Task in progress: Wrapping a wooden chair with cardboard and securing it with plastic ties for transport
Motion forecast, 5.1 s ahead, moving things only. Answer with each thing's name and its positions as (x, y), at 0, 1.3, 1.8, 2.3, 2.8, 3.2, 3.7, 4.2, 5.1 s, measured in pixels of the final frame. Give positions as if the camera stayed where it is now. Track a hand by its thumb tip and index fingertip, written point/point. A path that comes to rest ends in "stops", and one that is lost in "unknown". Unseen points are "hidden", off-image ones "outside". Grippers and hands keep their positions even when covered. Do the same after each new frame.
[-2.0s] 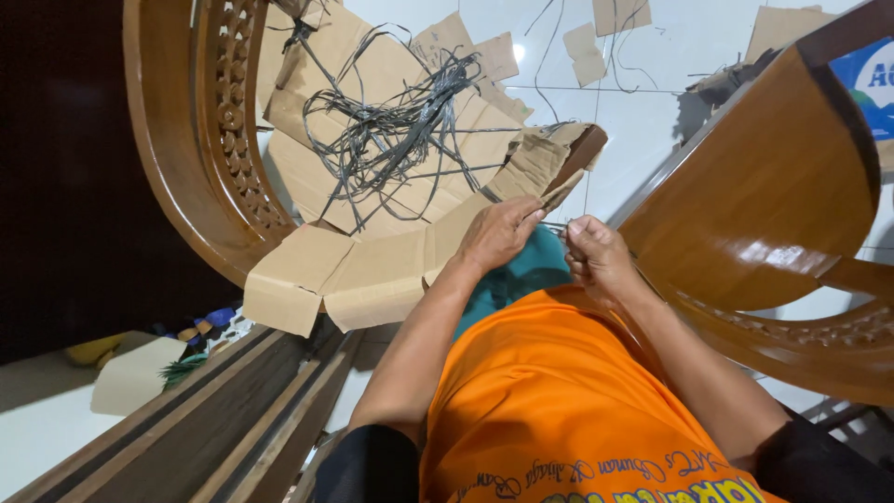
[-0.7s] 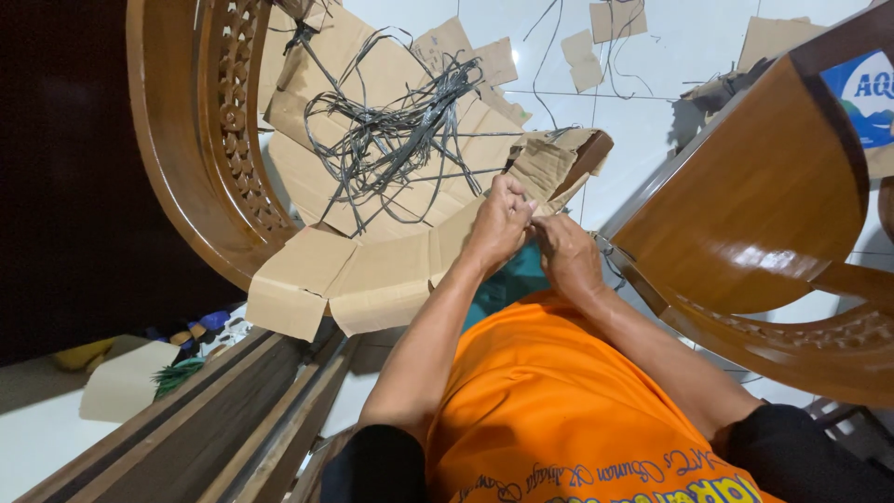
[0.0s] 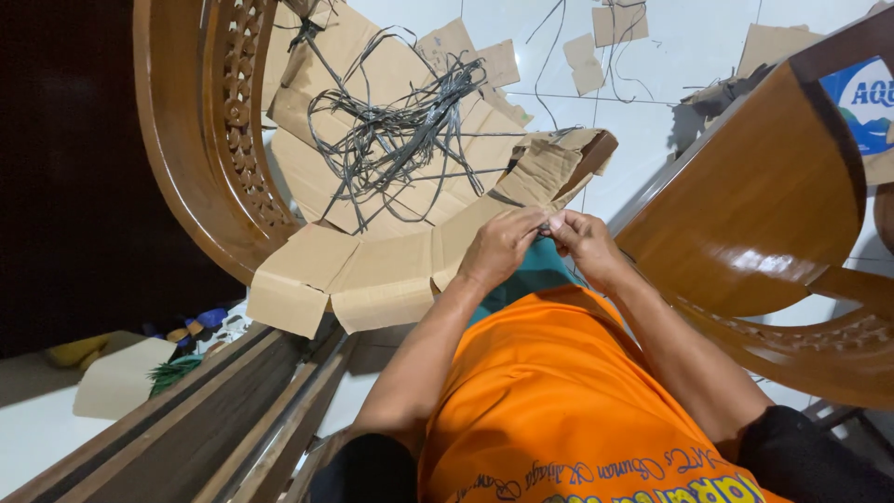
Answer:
long creased cardboard sheet: (419, 265) (419, 265) (419, 265) (419, 265) (419, 265) (422, 267) (422, 255) (422, 238) (413, 247)
black plastic tie: (543, 224) (534, 230) (534, 225) (530, 224) (525, 221) (522, 213) stops
left hand: (537, 231)/(549, 219) (537, 248)/(539, 228) (535, 238)/(532, 235) (503, 226)/(504, 225) (490, 254)/(466, 211) (441, 305)/(417, 270) (371, 327)/(347, 274) (374, 319)/(353, 276) (399, 304)/(392, 272)
right hand: (549, 221)/(548, 233) (538, 235)/(542, 246) (541, 231)/(544, 241) (550, 234)/(550, 236) (566, 239)/(561, 231) (497, 278)/(487, 253) (440, 311)/(411, 263) (415, 305)/(391, 267) (443, 187)/(447, 190)

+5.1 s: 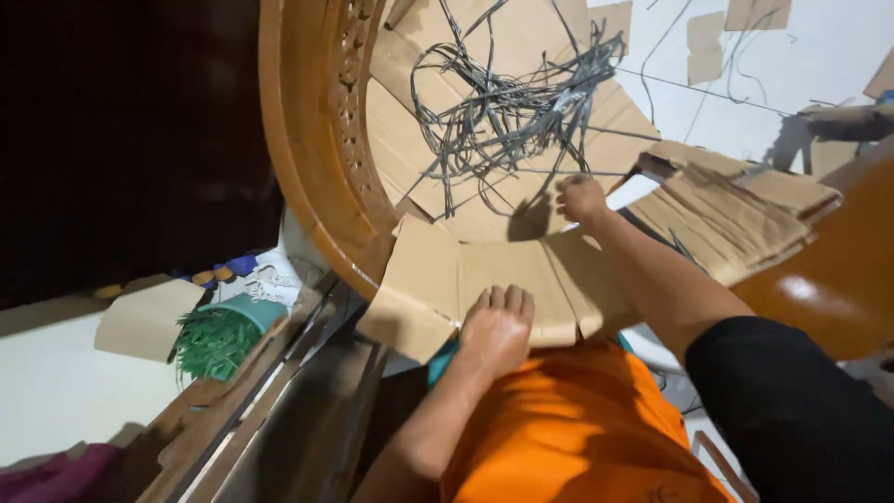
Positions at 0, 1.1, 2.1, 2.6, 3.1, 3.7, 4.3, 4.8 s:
carved wooden chair: (468, 168) (468, 168) (468, 168) (468, 168) (468, 168) (468, 168) (468, 147) (479, 138)
long creased cardboard sheet: (562, 279) (564, 299) (567, 306) (572, 295) (583, 291) (571, 278) (572, 285) (582, 296)
black plastic tie: (576, 170) (673, 278) (622, 380) (632, 347) (629, 356) (608, 340) (594, 326) (567, 325)
left hand: (524, 334)/(522, 297) (543, 358)/(538, 297) (565, 335)/(572, 286) (596, 326)/(604, 316) (603, 331)/(616, 324) (604, 285)/(581, 262) (603, 236)/(574, 228) (623, 225)/(582, 240)
right hand: (556, 184)/(557, 186) (696, 309)/(692, 279) (648, 424)/(634, 418) (659, 393)/(648, 382) (643, 391)/(636, 380) (648, 406)/(634, 407) (647, 392)/(633, 395) (597, 345)/(588, 349)

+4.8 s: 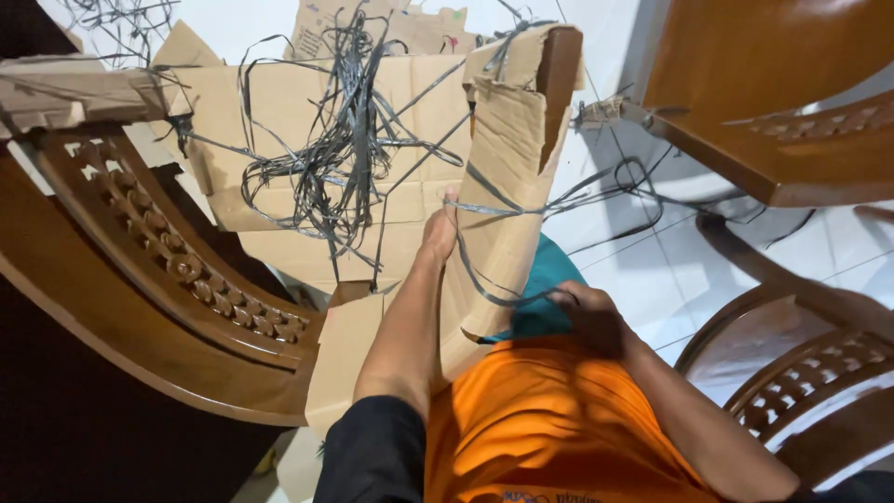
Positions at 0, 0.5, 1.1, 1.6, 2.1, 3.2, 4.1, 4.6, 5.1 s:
carved wooden chair: (300, 224) (299, 197) (293, 187) (295, 251) (272, 290) (271, 300) stops
long creased cardboard sheet: (482, 272) (470, 281) (452, 280) (462, 295) (438, 298) (430, 311) (433, 286) (430, 313) (432, 330)
black plastic tie: (500, 300) (474, 297) (458, 293) (499, 301) (503, 316) (484, 288) (509, 285) (517, 302) (531, 289)
left hand: (455, 188)/(460, 213) (478, 173)/(486, 192) (469, 177)/(468, 189) (485, 310)/(467, 259) (504, 318)/(508, 297) (491, 304)/(497, 292) (499, 274)/(496, 269) (498, 292)/(498, 290) (506, 298)/(513, 307)
right hand: (549, 291)/(551, 295) (527, 279)/(538, 260) (484, 265)/(483, 259) (524, 306)/(529, 317) (497, 338)/(515, 343) (496, 285)/(501, 288) (519, 338)/(523, 333) (557, 292)/(544, 301) (606, 249)/(596, 255)

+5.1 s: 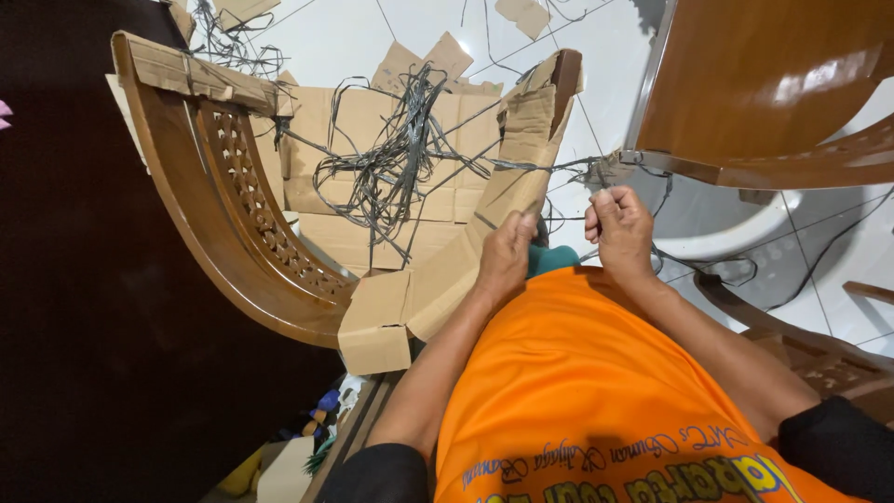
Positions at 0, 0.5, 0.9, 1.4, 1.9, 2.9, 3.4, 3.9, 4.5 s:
black plastic tie: (548, 219) (538, 223) (525, 214) (532, 224) (538, 224) (521, 214) (540, 225) (544, 227) (532, 210)
left hand: (530, 217)/(533, 234) (532, 219)/(539, 239) (544, 238)/(538, 259) (541, 224)/(541, 258) (526, 213)/(532, 238) (510, 206)/(524, 229) (536, 210)/(538, 231) (539, 212)/(541, 231) (540, 218)/(539, 236)
right hand: (602, 190)/(596, 200) (546, 229)/(545, 232) (529, 217)/(528, 220) (546, 219)/(544, 229) (576, 212)/(569, 220) (542, 213)/(531, 215) (597, 194)/(590, 206) (617, 200)/(612, 199) (545, 208)/(539, 169)

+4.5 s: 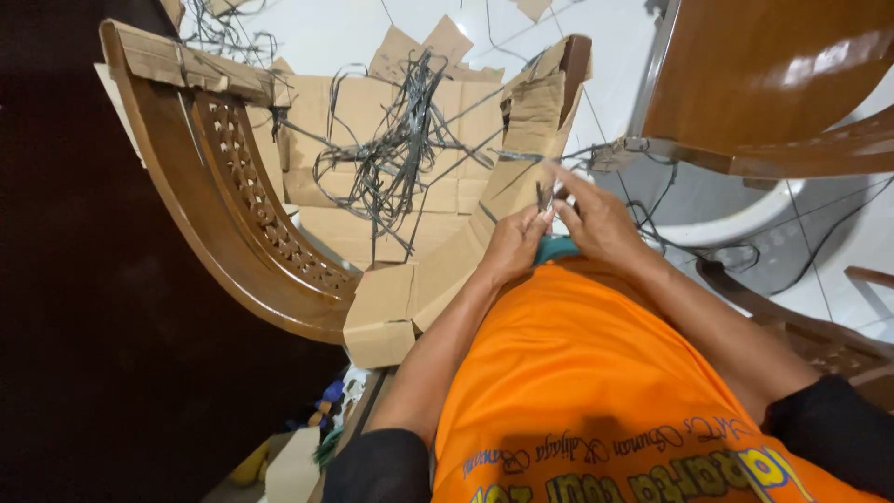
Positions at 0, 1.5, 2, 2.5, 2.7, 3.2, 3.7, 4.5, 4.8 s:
black plastic tie: (541, 204) (530, 213) (526, 214) (517, 235) (529, 227) (527, 215) (519, 229) (515, 238) (512, 241)
left hand: (549, 212)/(547, 230) (528, 203)/(527, 221) (522, 199)/(529, 220) (511, 205)/(511, 196) (524, 220)/(534, 204) (527, 207)/(531, 227) (510, 207)/(508, 190) (524, 250)/(518, 268) (480, 243)/(476, 259)
right hand: (555, 202)/(549, 163) (548, 236)/(539, 219) (535, 227)/(533, 221) (528, 244)/(525, 249) (536, 224)/(533, 234) (535, 231)/(541, 215) (529, 235)/(529, 241) (545, 265)/(538, 239) (558, 263)/(558, 243)

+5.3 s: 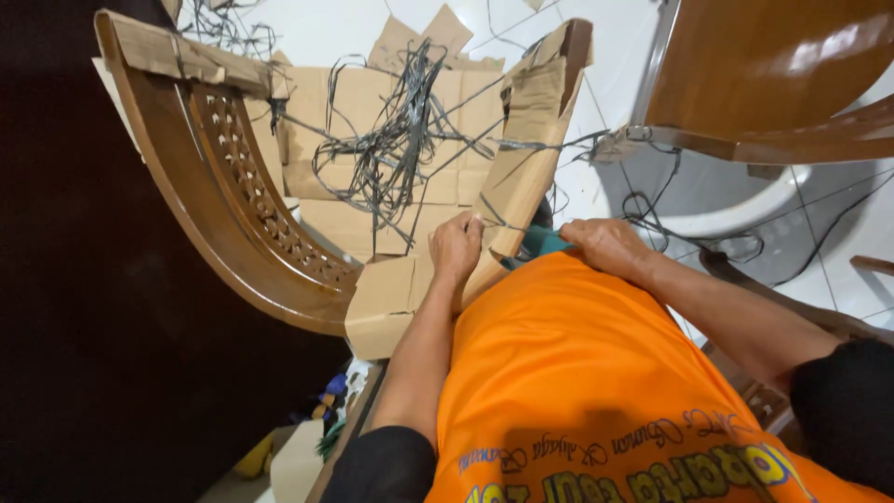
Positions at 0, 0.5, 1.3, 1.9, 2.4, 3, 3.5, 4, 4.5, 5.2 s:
carved wooden chair: (353, 204) (354, 204) (358, 213) (335, 222) (323, 224) (320, 207) (299, 192) (318, 200) (311, 211) (279, 221)
long creased cardboard sheet: (486, 224) (486, 224) (448, 257) (446, 261) (466, 242) (489, 238) (489, 238) (489, 238) (489, 238) (481, 245)
black plastic tie: (514, 228) (498, 217) stops
black plastic tie: hidden hidden hidden hidden hidden hidden (432, 109) (388, 134) (274, 320) (422, 302)
left hand: (477, 218)/(477, 232) (309, 292)/(264, 308) (307, 298)/(285, 313) (307, 298)/(275, 310) (259, 268)/(237, 278) (253, 267)/(239, 276) (254, 263)/(241, 279) (256, 266)/(235, 281) (255, 269)/(223, 276) (389, 342)/(383, 304)
right hand: (570, 252)/(565, 237) (573, 191)/(583, 174) (511, 196)/(527, 193) (509, 194)/(529, 197) (503, 192)/(523, 209) (437, 168)/(441, 173) (426, 99)/(437, 111) (381, 145)/(384, 148) (282, 332)/(282, 328) (422, 331)/(428, 313)

